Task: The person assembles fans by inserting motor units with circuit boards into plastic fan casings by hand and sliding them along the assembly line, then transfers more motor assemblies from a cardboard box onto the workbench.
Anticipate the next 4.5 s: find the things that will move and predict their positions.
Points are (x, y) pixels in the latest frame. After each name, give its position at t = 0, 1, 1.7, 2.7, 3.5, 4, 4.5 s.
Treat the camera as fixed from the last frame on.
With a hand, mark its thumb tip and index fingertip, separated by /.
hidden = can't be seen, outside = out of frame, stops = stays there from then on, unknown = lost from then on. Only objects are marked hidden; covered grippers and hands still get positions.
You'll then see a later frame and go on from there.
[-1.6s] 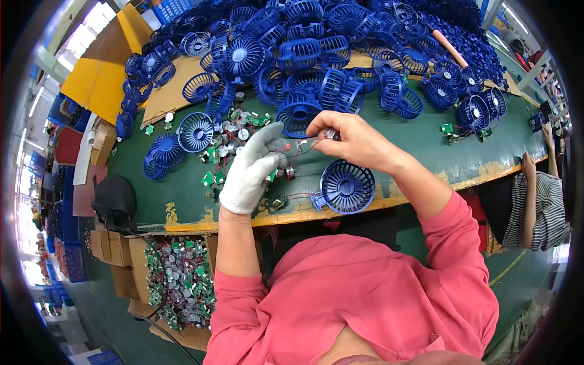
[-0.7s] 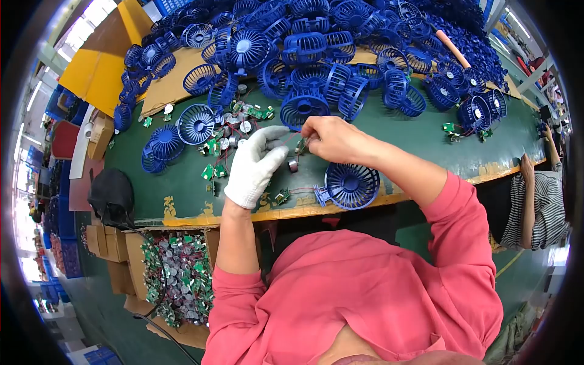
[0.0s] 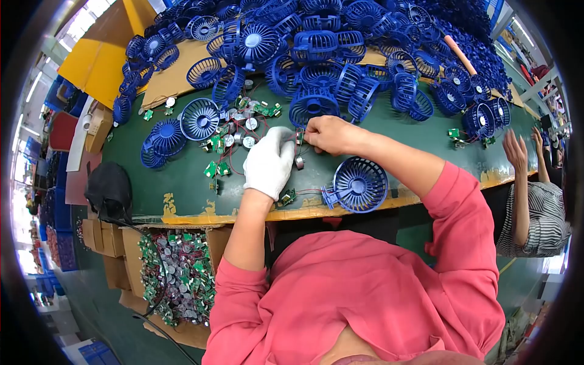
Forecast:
blue plastic fan casing: (419, 106) (419, 106) (419, 106) (419, 106) (423, 106) (431, 136) (359, 180)
motor with green circuit board: (303, 138) (285, 132) (320, 192) (351, 184) (355, 184) (355, 184) hidden
motor with green circuit board: (299, 162) (299, 162) (299, 162) (299, 162) (304, 147) (308, 136) (260, 173)
left hand: (289, 142)/(287, 134) (272, 126)/(273, 121) (330, 242)/(317, 160) (332, 204)/(337, 189) (334, 153)/(324, 142) (312, 138)/(308, 128) (267, 166)/(264, 144)
right hand: (302, 143)/(309, 143) (289, 145)/(276, 132) (342, 215)/(326, 192) (362, 189)/(362, 185) (427, 124)/(431, 105) (426, 147)/(429, 135) (391, 192)/(385, 191)

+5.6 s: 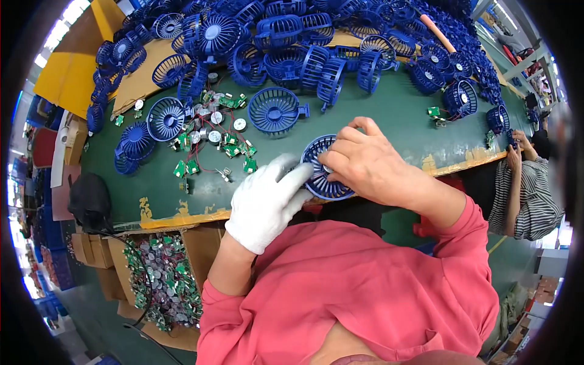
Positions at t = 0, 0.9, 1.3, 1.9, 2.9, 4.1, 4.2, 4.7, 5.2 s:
blue plastic fan casing: (329, 168) (330, 167) (332, 168) (333, 167) (314, 169) hidden hidden hidden hidden
blue plastic fan casing: (369, 70) (369, 70) (369, 70) (369, 70) (377, 67) (331, 162) (331, 162) (322, 166) (321, 166)
motor with green circuit board: hidden hidden hidden hidden (212, 131) (276, 180) (272, 183) (275, 196) (328, 178)
left hand: (305, 196)/(307, 169) (302, 191)/(310, 174) (304, 193)/(311, 176) (301, 193)/(324, 163) (207, 133)/(200, 125) (260, 184)/(260, 156) (276, 186)/(269, 155) (323, 205)/(289, 149) (300, 193)/(301, 171)
right hand: (333, 176)/(329, 160) (332, 181)/(337, 166) (333, 183)/(328, 162) (337, 205)/(330, 172) (349, 88)/(370, 82) (372, 144)/(347, 145) (372, 141)/(345, 132) (328, 176)/(319, 162) (336, 177)/(322, 161)

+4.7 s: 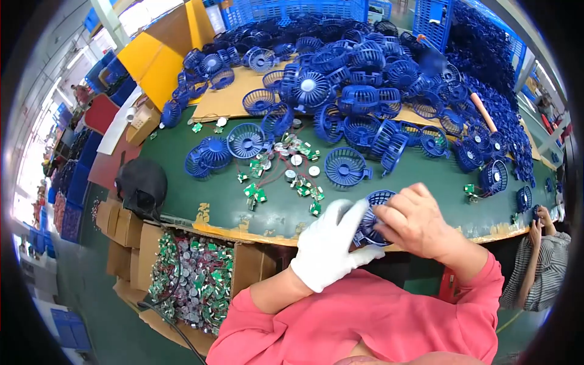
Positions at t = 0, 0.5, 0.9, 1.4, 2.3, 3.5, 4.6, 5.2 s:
blue plastic fan casing: (381, 217) (382, 217) (382, 221) (386, 218) (507, 174) (510, 169) stops
blue plastic fan casing: (393, 152) (393, 152) (393, 152) (393, 152) (393, 152) (394, 153) (400, 212) (392, 225)
motor with green circuit board: (377, 219) (384, 219) (389, 218) (394, 218) (509, 172) stops
motor with green circuit board: hidden hidden hidden hidden hidden hidden (375, 222) (392, 225)
left hand: (375, 246)/(363, 200) (357, 236)/(363, 218) (358, 239)/(363, 225) (375, 244)/(369, 186) (380, 244)/(385, 205) (316, 129)/(312, 125) (379, 222)/(371, 200) (370, 238)/(379, 222)
right hand: (382, 226)/(380, 214) (386, 229)/(379, 214) (385, 233)/(390, 225) (370, 260)/(409, 200) (498, 189)/(510, 182) (381, 185)/(390, 161) (378, 236)/(384, 205) (395, 232)/(395, 219)

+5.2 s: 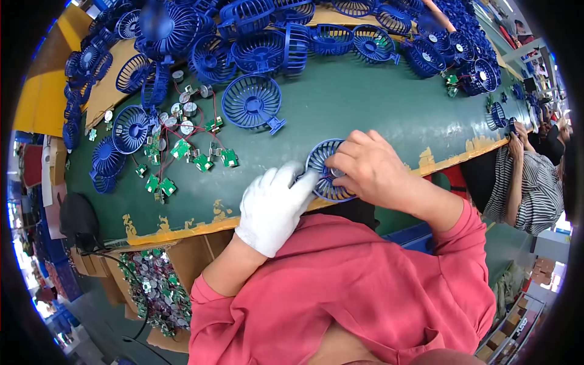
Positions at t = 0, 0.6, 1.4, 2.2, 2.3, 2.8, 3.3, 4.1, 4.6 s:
blue plastic fan casing: (251, 100) (251, 100) (261, 96) (336, 170) (337, 172) (336, 162) (333, 171) stops
blue plastic fan casing: (296, 48) (296, 48) (296, 48) (296, 48) (296, 48) (296, 48) (296, 48) (296, 48) (310, 44)
motor with green circuit board: hidden hidden hidden (235, 96) (217, 88) (306, 196) (331, 172) stops
left hand: (306, 198)/(311, 176) (303, 200)/(311, 177) (214, 86)/(194, 91) (243, 109)/(235, 97) (225, 91)/(214, 80) (331, 225)/(307, 162) (308, 205)/(309, 172) (270, 180)/(241, 137) (192, 100)/(184, 92)
right hand: (340, 181)/(334, 165) (339, 176)/(338, 176) (291, 102)/(291, 97) (331, 220)/(325, 196) (337, 215)/(338, 186) (325, 206)/(314, 187) (339, 184)/(330, 167) (331, 188)/(319, 163) (326, 56)/(326, 44)

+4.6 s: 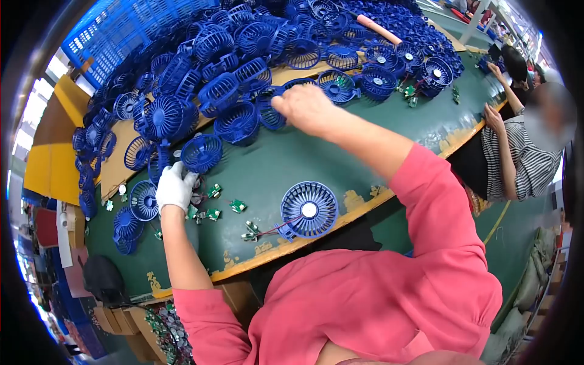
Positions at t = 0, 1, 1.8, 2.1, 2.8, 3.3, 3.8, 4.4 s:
blue plastic fan casing: (271, 109) (342, 154) (308, 208) (302, 197) (302, 197) (306, 209) (306, 208) (310, 206)
motor with green circuit board: hidden (133, 141) (191, 190) (281, 236) (291, 237) (312, 206) stops
left hand: (191, 173)/(184, 167) (132, 136)/(127, 127) (148, 173)/(174, 145) (244, 250)/(252, 217) (286, 262)/(271, 212) (292, 239)/(286, 217) (289, 241)/(284, 223) (229, 181)/(224, 181)
right hand: (286, 115)/(283, 106) (354, 155)/(359, 153) (325, 205)/(322, 195) (294, 238)/(284, 220) (288, 249)/(279, 233) (314, 216)/(301, 204) (312, 218)/(314, 215) (335, 107)/(339, 96)

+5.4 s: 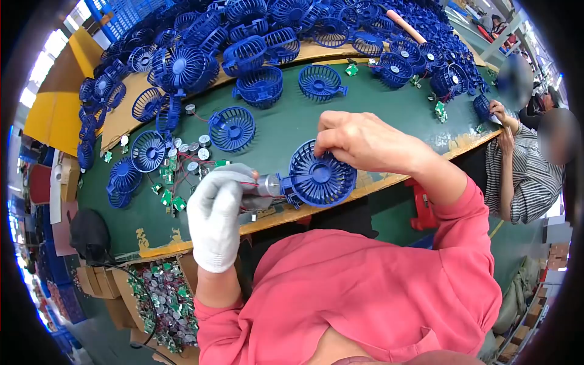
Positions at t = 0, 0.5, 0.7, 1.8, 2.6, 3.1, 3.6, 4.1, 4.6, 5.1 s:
blue plastic fan casing: (322, 172) (318, 155) (318, 155) (317, 175) (322, 173) (424, 105) (462, 73) (453, 68) stops
blue plastic fan casing: (232, 129) (232, 129) (232, 129) (232, 129) (232, 129) (232, 129) (232, 129) (232, 129) (231, 127) (318, 147)
motor with green circuit board: (267, 186) (299, 185) (300, 185) hidden (324, 173) (435, 102) (464, 71) (455, 67) stops
left hand: (229, 181)/(246, 179) (261, 197)/(275, 193) (269, 200)/(283, 199) (301, 207)/(298, 184) (311, 213)/(282, 145) (330, 187)/(303, 131) (320, 179)/(319, 151) (286, 166)/(282, 150) (210, 144)/(203, 135) (161, 21)/(178, 10)
right hand: (334, 151)/(324, 151) (302, 200)/(289, 159) (309, 200)/(297, 166) (323, 181)/(323, 174) (344, 217)/(367, 129) (401, 138)/(411, 105) (446, 95)/(456, 89) (452, 93)/(461, 88) (256, 168)/(233, 137) (321, 174)/(307, 159)

